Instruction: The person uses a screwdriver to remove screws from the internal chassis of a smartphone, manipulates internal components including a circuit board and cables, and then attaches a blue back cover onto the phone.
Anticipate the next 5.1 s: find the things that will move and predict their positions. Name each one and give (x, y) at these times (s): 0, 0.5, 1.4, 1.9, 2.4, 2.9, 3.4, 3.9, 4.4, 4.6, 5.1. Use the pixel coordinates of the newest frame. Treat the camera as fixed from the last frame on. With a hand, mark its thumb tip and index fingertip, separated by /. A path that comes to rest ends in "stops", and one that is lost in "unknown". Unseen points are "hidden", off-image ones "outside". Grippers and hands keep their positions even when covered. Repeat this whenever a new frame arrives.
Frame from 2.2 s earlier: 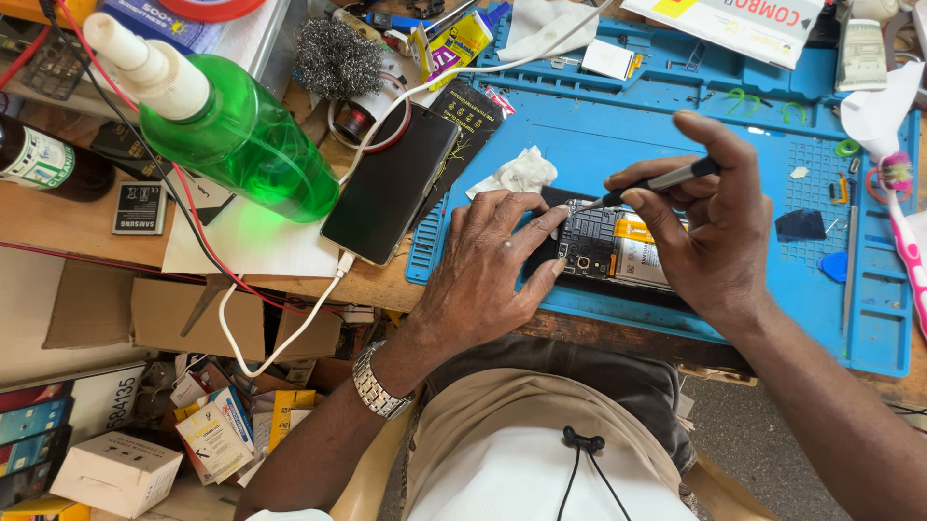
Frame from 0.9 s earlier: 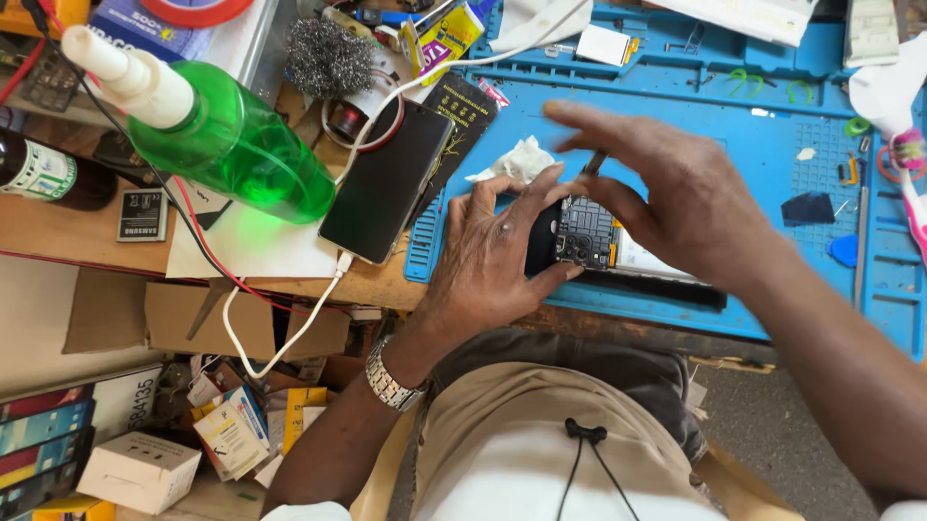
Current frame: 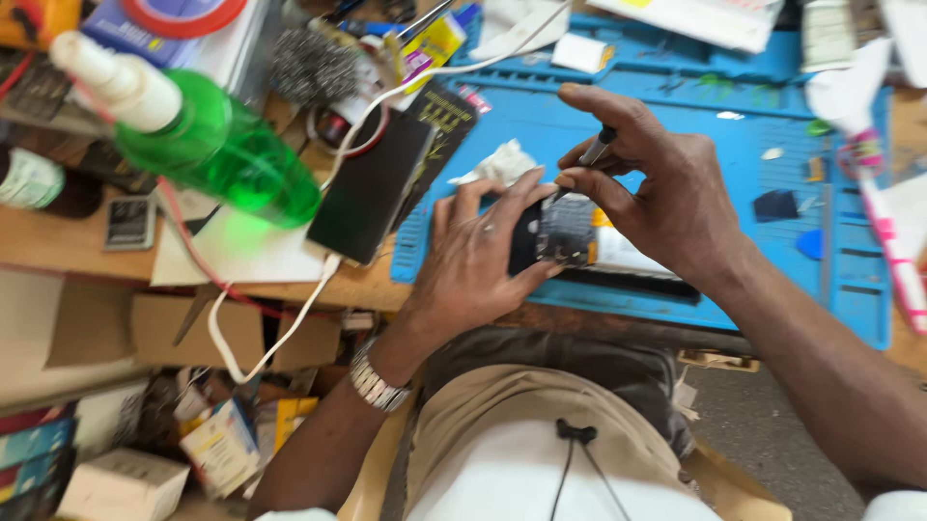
black and silver precision screwdriver: (587, 159) (723, 144) (723, 137) (617, 192) (618, 192) (615, 193) (612, 196) (549, 205) (557, 203) stops
opened smartphone with exposed battery: (614, 243) (619, 246) (615, 239) (594, 240) stops
left hand: (558, 274)/(537, 170) (554, 288)/(528, 179) (549, 284)/(528, 178) (547, 284)/(522, 174) (547, 284)/(521, 174) (546, 284)/(522, 175) (547, 284)/(521, 176) (538, 285)/(540, 216) stops
right hand: (577, 173)/(586, 87) (698, 148)/(763, 86) (693, 142)/(774, 67) (600, 198)/(649, 130) (601, 200)/(649, 132) (599, 200)/(645, 131) (593, 207)/(638, 137) (520, 226)/(497, 155) (540, 233)/(514, 174) (536, 236)/(504, 177) (538, 228)/(523, 161)

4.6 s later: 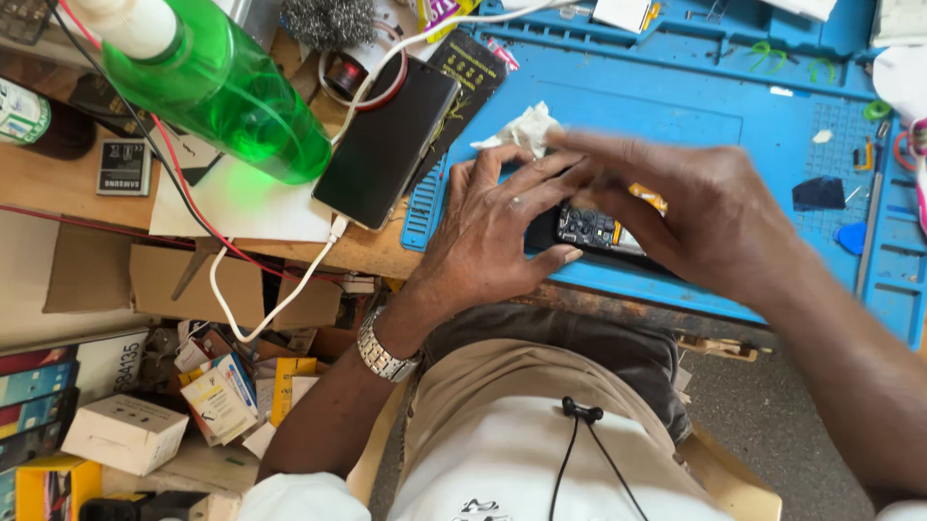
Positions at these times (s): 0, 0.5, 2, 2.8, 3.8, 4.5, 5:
black and silver precision screwdriver: (604, 173) (608, 176) (781, 122) (688, 182) (677, 191) (662, 194) (622, 191)
opened smartphone with exposed battery: (629, 224) (631, 221) (662, 221) (641, 216) (633, 218) stops
left hand: (573, 265)/(581, 185) (573, 263)/(580, 186) (580, 269)/(585, 161) (572, 266)/(578, 159) (572, 266)/(573, 159) (571, 266)/(581, 170) (570, 264)/(578, 171)
right hand: (575, 208)/(550, 137) (577, 199)/(572, 121) (750, 124)/(843, 54) (656, 195)/(740, 129) (644, 207)/(717, 138) (635, 214)/(691, 149) (575, 199)/(601, 131)

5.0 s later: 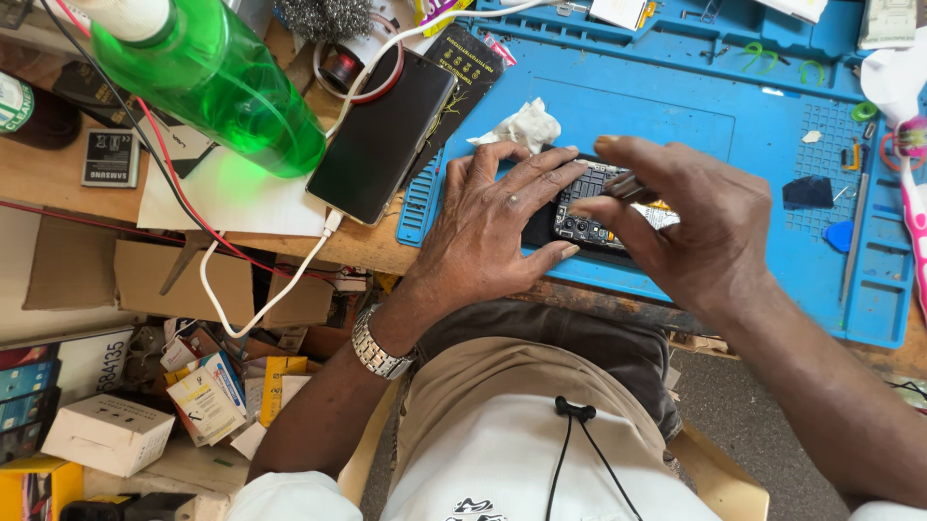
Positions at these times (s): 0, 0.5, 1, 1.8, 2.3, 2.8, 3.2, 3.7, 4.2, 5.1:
black and silver precision screwdriver: (623, 188) (620, 176) (615, 185) (786, 116) (766, 131) (738, 163) (727, 165) stops
opened smartphone with exposed battery: (632, 217) (631, 215) (629, 218) (649, 220) stops
left hand: (567, 261)/(577, 168) (569, 256)/(580, 160) (567, 259)/(579, 164) (570, 267)/(595, 181) (577, 268)/(590, 182) (575, 262)/(583, 183) (572, 249)/(569, 161) (572, 251)/(572, 163) (572, 252)/(572, 166) (573, 263)/(594, 206)
right hand: (574, 196)/(603, 126) (603, 201)/(615, 134) (600, 206)/(591, 134) (773, 111)/(871, 44) (749, 128)/(829, 72) (725, 152)/(797, 98) (714, 155)/(781, 102) (707, 154)/(770, 102) (707, 156)/(772, 105) (710, 162)/(780, 106)

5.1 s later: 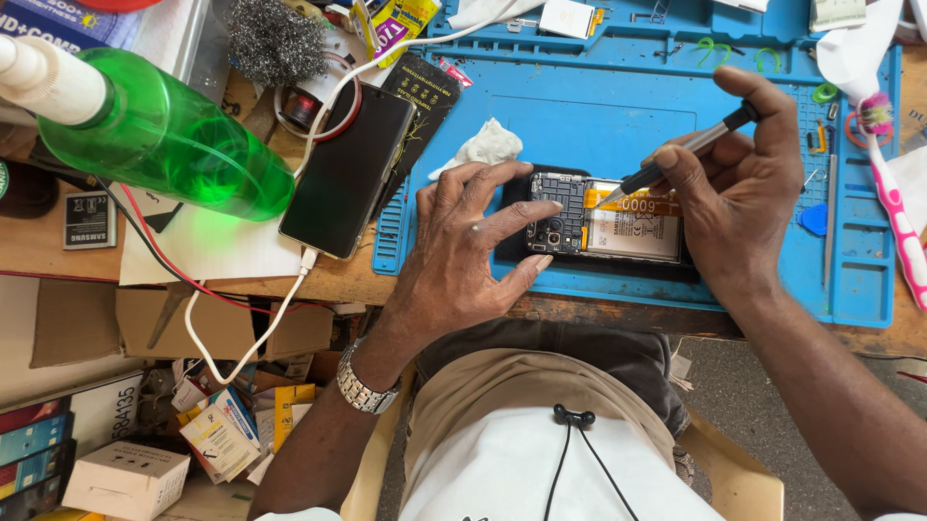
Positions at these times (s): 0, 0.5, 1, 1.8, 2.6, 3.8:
black and silver precision screwdriver: (681, 155) (630, 201) (690, 157) (668, 160) (658, 168) (679, 197)
left hand: (541, 270)/(553, 213) (543, 272)/(554, 221) (542, 243)/(542, 208) (545, 235)/(549, 213) (553, 244)/(547, 221) (553, 243)/(555, 206)
right hand: (662, 156)/(721, 94) (605, 222)/(640, 161) (662, 157)/(744, 91) (641, 170)/(721, 103) (629, 176)/(705, 111) (658, 210)/(744, 149)

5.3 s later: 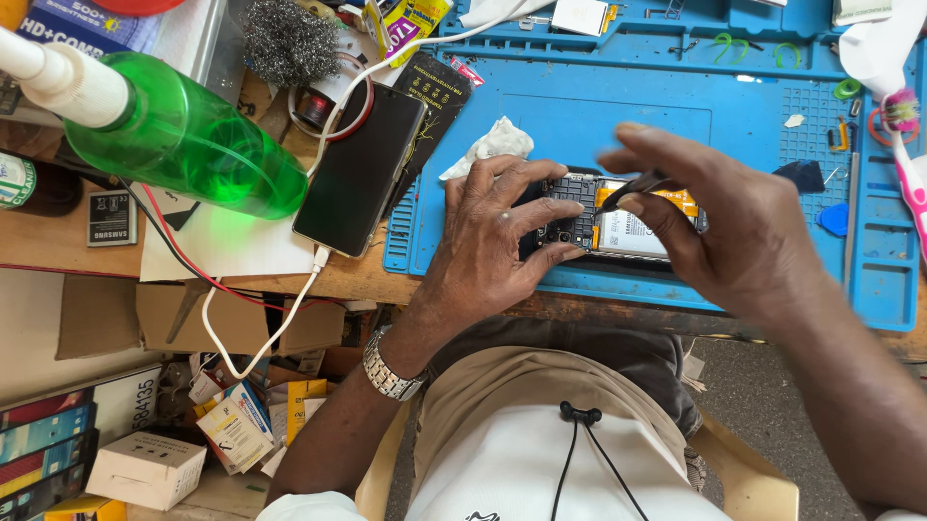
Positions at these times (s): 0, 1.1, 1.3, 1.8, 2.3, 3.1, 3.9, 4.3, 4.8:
black and silver precision screwdriver: (634, 185) (647, 185) (655, 185) (633, 194) (638, 198) (631, 204) (760, 126) stops
opened smartphone with exposed battery: (620, 219) (620, 221) (622, 221) (621, 220) (616, 213) (614, 227) (621, 231) (634, 172) (648, 196)
left hand: (576, 260)/(575, 215) (561, 239)/(557, 186) (561, 238)/(555, 183) (562, 237)/(548, 149) (561, 233)/(546, 145) (550, 247)/(549, 161) (545, 251)/(588, 139) (581, 115)/(588, 85) (598, 101)/(614, 95)
right hand: (628, 207)/(636, 139) (612, 205)/(622, 141) (618, 200)/(633, 131) (621, 202)/(622, 127) (626, 214)/(627, 130) (612, 227)/(623, 147) (643, 222)/(640, 179) (640, 168)/(637, 157) (655, 126)/(646, 111)

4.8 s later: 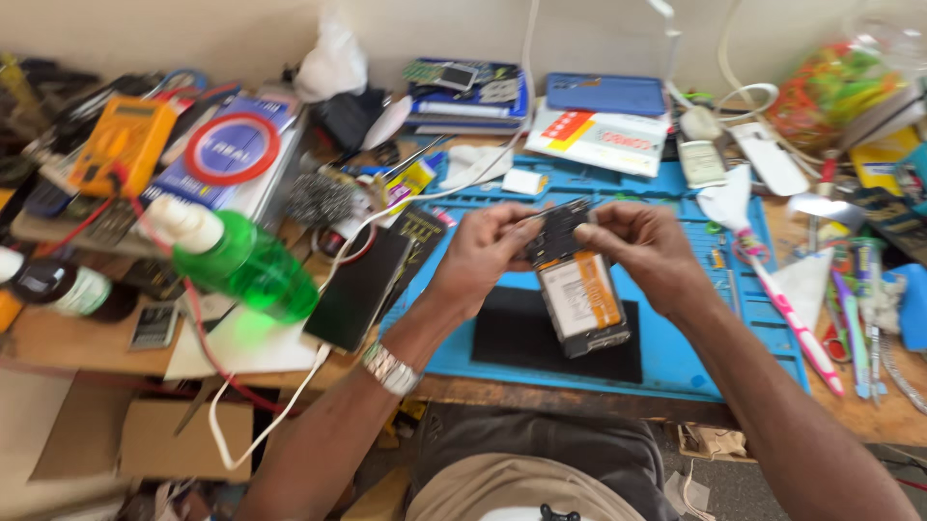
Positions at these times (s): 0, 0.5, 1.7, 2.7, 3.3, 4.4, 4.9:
opened smartphone with exposed battery: (577, 279) (560, 313) (530, 283) stops
blue phone back cover: (604, 94) (604, 94) (574, 272) (556, 332) (559, 351) (559, 358) (562, 359)
left hand: (536, 220)/(550, 217) (507, 302)/(499, 265) (516, 313)/(493, 229) (503, 352)/(495, 281) (506, 371)/(496, 299) (499, 371)/(492, 311) (502, 375)/(493, 313)
right hand: (581, 236)/(576, 228) (559, 304)/(556, 289) (664, 341)/(627, 298) (544, 285)/(538, 276) (556, 337)/(544, 319) (576, 344)/(553, 329) (577, 344)/(552, 328)

